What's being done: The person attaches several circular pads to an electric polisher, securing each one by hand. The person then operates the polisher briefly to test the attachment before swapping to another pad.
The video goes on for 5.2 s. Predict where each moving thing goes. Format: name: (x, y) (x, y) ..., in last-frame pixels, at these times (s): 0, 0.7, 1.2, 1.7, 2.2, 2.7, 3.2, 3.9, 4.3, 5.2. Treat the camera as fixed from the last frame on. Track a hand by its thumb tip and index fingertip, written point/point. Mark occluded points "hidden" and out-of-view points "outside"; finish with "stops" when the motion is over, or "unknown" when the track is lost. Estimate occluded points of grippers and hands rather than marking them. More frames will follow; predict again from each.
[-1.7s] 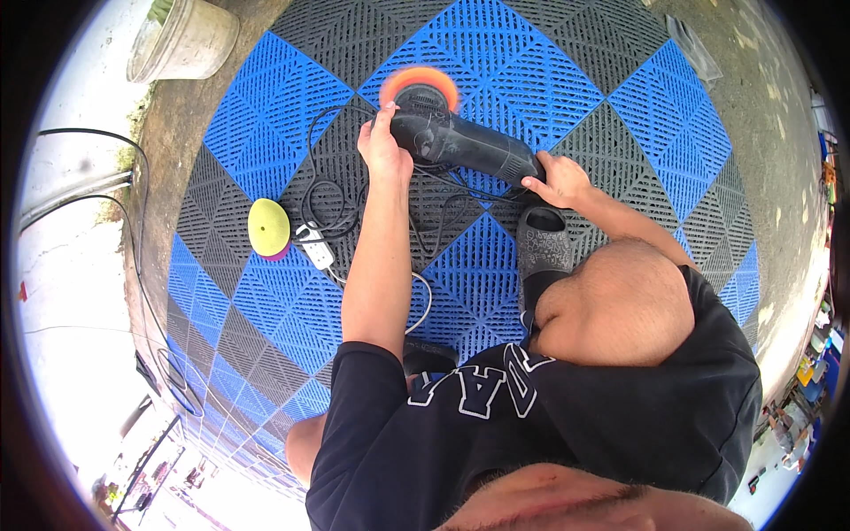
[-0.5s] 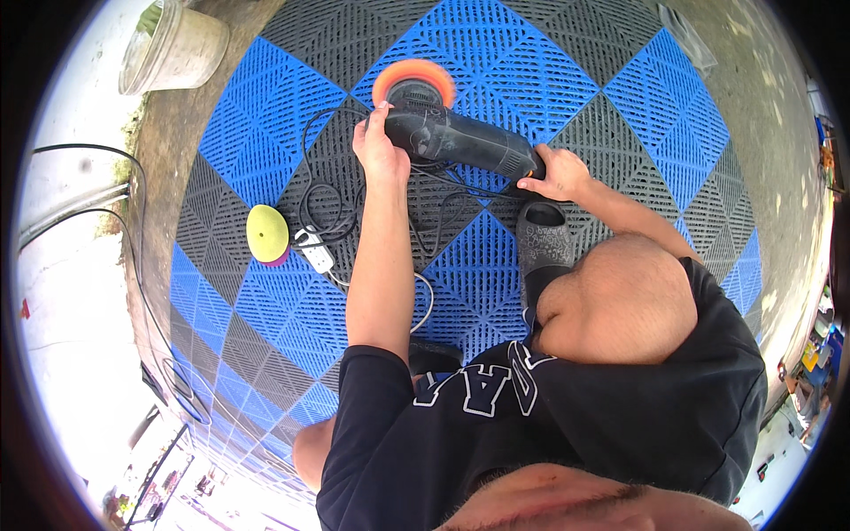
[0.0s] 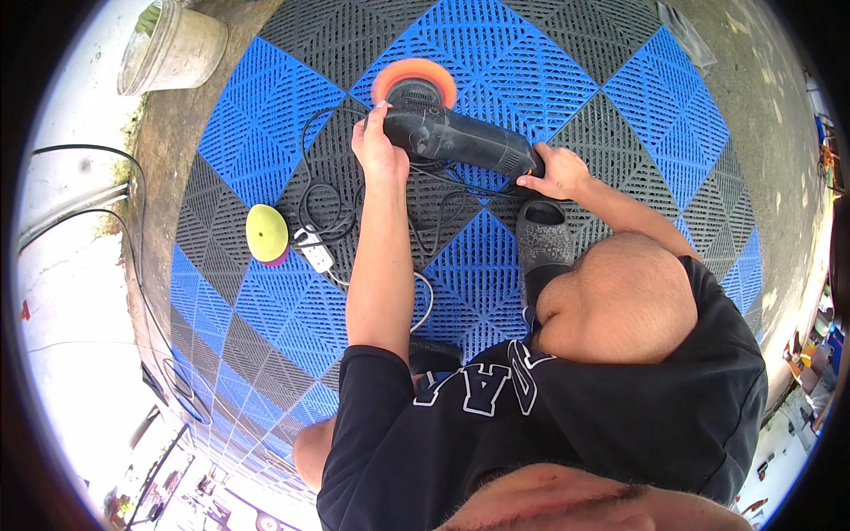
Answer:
left hand: (380, 104)/(379, 108) (377, 103)/(377, 109) (378, 103)/(377, 108) (379, 103)/(378, 108) (378, 105)/(376, 109) (378, 104)/(376, 109) (378, 105)/(376, 109) (375, 105)/(373, 109) (369, 104)/(374, 106) (346, 99)/(367, 96)
right hand: (517, 184)/(539, 155) (521, 169)/(537, 153) (520, 170)/(538, 154) (521, 170)/(540, 155) (522, 171)/(539, 155) (526, 166)/(539, 157) (526, 165)/(539, 156) (523, 163)/(538, 156) (512, 188)/(535, 150) (524, 192)/(542, 162)

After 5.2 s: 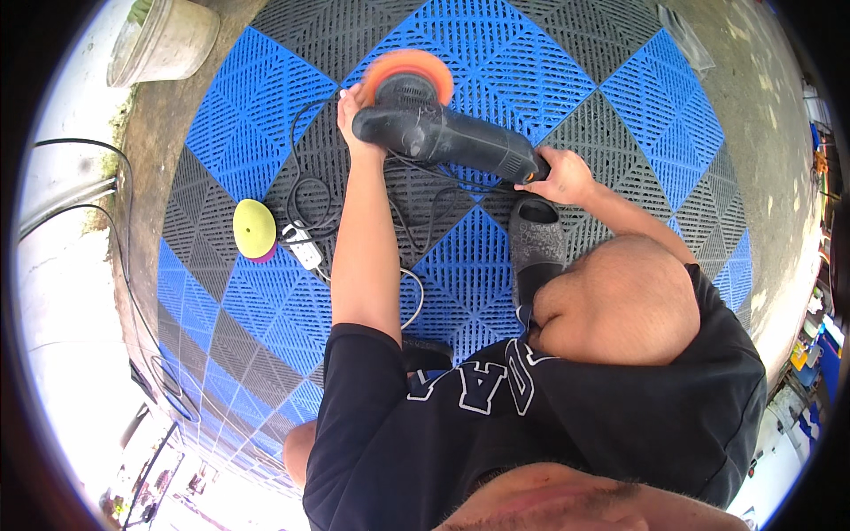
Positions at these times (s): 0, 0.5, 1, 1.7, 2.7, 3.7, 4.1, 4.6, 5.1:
left hand: (340, 90)/(362, 87) (356, 81)/(378, 88) (350, 78)/(377, 78) (356, 76)/(377, 80) (363, 73)/(375, 82) (362, 73)/(378, 82) (362, 72)/(377, 80) (369, 72)/(377, 80) (372, 74)/(377, 81)

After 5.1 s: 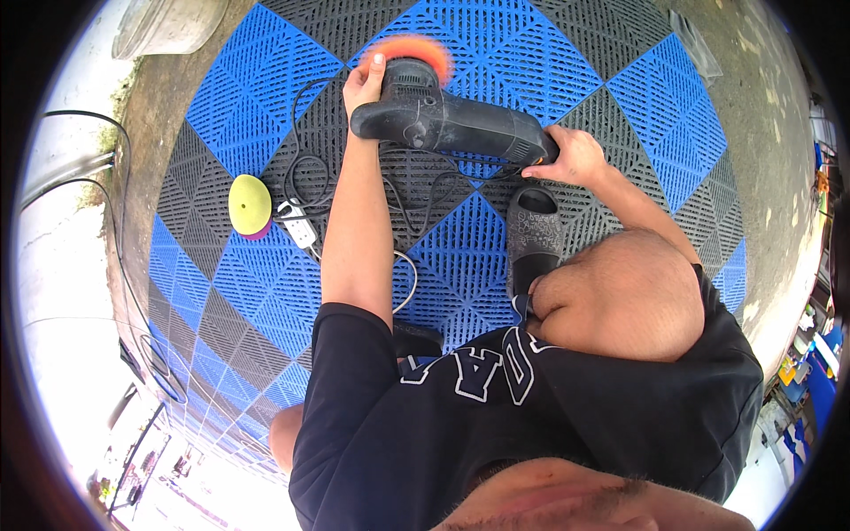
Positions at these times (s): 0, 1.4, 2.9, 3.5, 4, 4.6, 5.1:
black electric polisher: (446, 123) (444, 124) (436, 140) (449, 171) (485, 206) (468, 181) (474, 167)
orange foam polishing pad: (406, 46) (408, 48) (377, 59) (383, 73) (414, 132) (418, 119) (336, 155)
left hand: (376, 55)/(381, 63) (377, 56)/(379, 63) (315, 102)/(376, 60) (333, 125)/(400, 84) (365, 140)/(427, 117) (418, 84)/(423, 92) (189, 189)/(178, 194)
right hand: (525, 175)/(548, 138) (528, 174)/(546, 135) (542, 171)/(545, 127) (533, 218)/(498, 162) (528, 218)/(472, 212) (516, 179)/(472, 219) (572, 235)/(513, 258)

